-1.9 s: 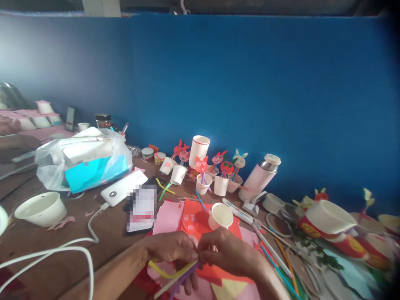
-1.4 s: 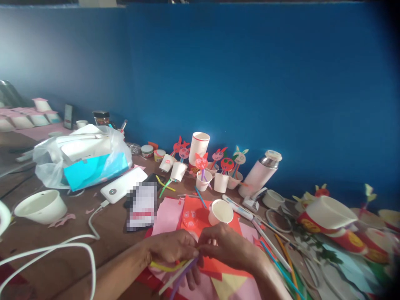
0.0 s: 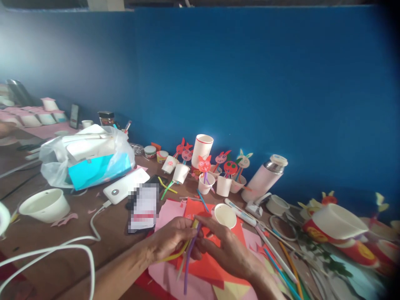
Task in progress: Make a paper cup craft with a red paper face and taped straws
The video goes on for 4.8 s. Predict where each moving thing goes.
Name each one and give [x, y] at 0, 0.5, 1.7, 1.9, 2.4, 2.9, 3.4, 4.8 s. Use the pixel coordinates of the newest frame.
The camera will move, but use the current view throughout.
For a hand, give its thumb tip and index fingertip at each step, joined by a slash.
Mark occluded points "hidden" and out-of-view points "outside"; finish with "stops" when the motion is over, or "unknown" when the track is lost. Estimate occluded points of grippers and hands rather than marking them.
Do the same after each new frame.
bunch of yellow, white and purple straws: [188, 249] [189, 246] [187, 231] [189, 238] [189, 240] [186, 247] [186, 246] [196, 267]
blue straw: [273, 261] [273, 261] [273, 261] [273, 261] [273, 249] [194, 192] [201, 201] [203, 201]
left hand: [199, 230]/[202, 238] [199, 228]/[202, 237] [192, 214]/[194, 217] [195, 218]/[196, 223] [195, 219]/[196, 226] [196, 227]/[197, 233] [197, 226]/[197, 233] [208, 245]/[207, 256]
right hand: [203, 241]/[195, 217] [202, 240]/[195, 218] [283, 268]/[281, 270] [283, 275]/[281, 277] [284, 262]/[280, 265] [202, 198]/[199, 198] [209, 194]/[208, 198] [265, 240]/[263, 235]

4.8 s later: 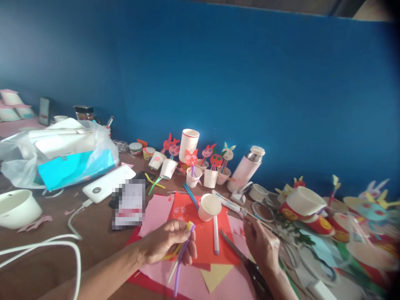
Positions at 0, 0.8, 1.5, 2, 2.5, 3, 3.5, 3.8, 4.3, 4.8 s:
bunch of yellow, white and purple straws: [182, 252] [180, 244] [179, 244] [184, 242] [185, 238] [194, 243] [190, 250] [193, 254] [195, 254] [183, 236]
left hand: [193, 231]/[192, 241] [190, 222]/[190, 233] [191, 225]/[190, 235] [193, 228]/[192, 240] [193, 225]/[192, 235] [202, 221]/[202, 229] [197, 231]/[198, 241] [198, 238]/[200, 251] [202, 240]/[203, 253] [190, 216]/[190, 221]
right hand: [246, 222]/[244, 219] [227, 233]/[232, 245] [222, 233]/[227, 244] [222, 232]/[227, 244] [222, 231]/[227, 243] [263, 222]/[262, 229] [254, 224]/[252, 226] [248, 225]/[247, 226] [244, 225]/[243, 229] [259, 219]/[257, 221]

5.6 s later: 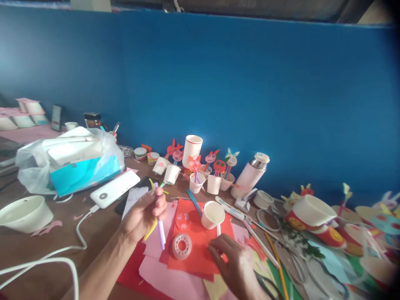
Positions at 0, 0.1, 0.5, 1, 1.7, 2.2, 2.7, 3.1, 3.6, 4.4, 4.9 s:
bunch of yellow, white and purple straws: [158, 217] [168, 219] [171, 217] [174, 226] [181, 229] [181, 229] [182, 236] [176, 237] stops
clear tape roll: [182, 246] [182, 246] [183, 244] [245, 214] hidden hidden [225, 229] [208, 233] [204, 235] [195, 219] [197, 225]
white paper cup: [212, 215] [212, 215] [212, 215] [212, 215] [217, 215] [234, 219] stops
left hand: [160, 196]/[158, 195] [168, 196]/[169, 198] [173, 196]/[174, 197] [178, 205]/[180, 210] [189, 211]/[189, 217] [187, 211]/[189, 217] [190, 216]/[191, 223] [189, 211]/[189, 221] [199, 226]/[198, 227] [191, 213]/[186, 222] [193, 218]/[192, 225]
right hand: [212, 247]/[210, 250] [195, 254]/[194, 247] [181, 252]/[179, 230] [257, 214]/[241, 197] [229, 222]/[226, 222] [246, 222]/[244, 225] [229, 214]/[218, 216] [217, 216]/[204, 219] [211, 218]/[203, 211] [201, 227]/[200, 224] [203, 226]/[198, 224]

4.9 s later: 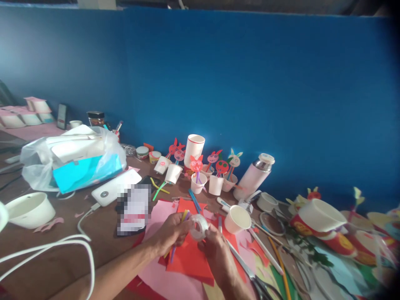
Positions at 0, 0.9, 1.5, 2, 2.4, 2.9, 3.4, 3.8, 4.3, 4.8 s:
bunch of yellow, white and purple straws: [176, 238] [176, 241] [177, 243] [177, 243] [176, 243] [177, 243] [177, 243] [177, 244] [176, 244] [180, 248]
right hand: [204, 228]/[199, 226] [205, 238]/[200, 231] [206, 236]/[199, 230] [204, 241]/[200, 230] [205, 235]/[199, 227] [208, 233]/[201, 226] [209, 232]/[201, 225] [206, 234]/[199, 228] [208, 231]/[207, 224] [212, 230]/[208, 232]

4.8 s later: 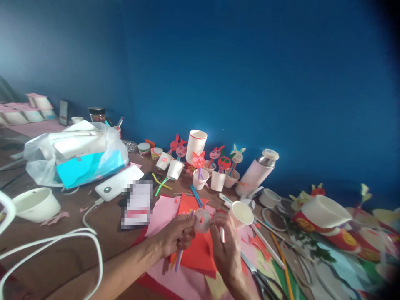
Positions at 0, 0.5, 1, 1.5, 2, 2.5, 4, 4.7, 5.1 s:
bunch of yellow, white and purple straws: [182, 242] [181, 242] [183, 231] [183, 232] [181, 232] [181, 232] [182, 234] stops
clear tape roll: [201, 220] [208, 222] [201, 239] [199, 238] [194, 232] [194, 230] [210, 231] [213, 229] [213, 228]
left hand: [196, 214]/[192, 225] [198, 215]/[191, 225] [203, 228]/[200, 223] [198, 226]/[195, 229] [197, 218]/[194, 222] [197, 217]/[194, 222] [197, 217]/[203, 218] [192, 212]/[195, 212] [195, 214]/[197, 217]
right hand: [214, 225]/[210, 227] [219, 220]/[215, 221] [207, 225]/[204, 230] [206, 226]/[201, 220] [202, 223]/[202, 210] [197, 229]/[194, 218] [209, 219]/[204, 226] [212, 216]/[207, 221] [213, 216]/[207, 220]

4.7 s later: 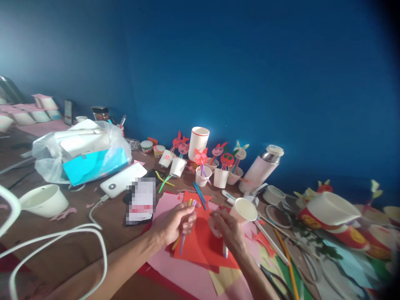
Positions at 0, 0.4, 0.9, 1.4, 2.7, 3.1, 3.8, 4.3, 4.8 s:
bunch of yellow, white and purple straws: [185, 227] [187, 228] [188, 228] [195, 221] hidden hidden [202, 222] [200, 226] [190, 235]
clear tape roll: [216, 225] [216, 224] [214, 230] [213, 231] [210, 237] [209, 240] hidden hidden hidden
left hand: [194, 208]/[197, 208] [198, 210]/[199, 213] [202, 213]/[203, 218] [205, 218]/[200, 225] [202, 223]/[205, 225] [205, 220]/[206, 231] [202, 217]/[201, 229] [203, 215]/[203, 231] [202, 217]/[203, 234]
right hand: [215, 212]/[210, 217] [215, 212]/[210, 216] [214, 219]/[207, 224] [213, 223]/[209, 230] [210, 224]/[209, 237] [206, 223]/[205, 234] [208, 222]/[206, 224] [210, 223]/[206, 228] [208, 225]/[204, 219]

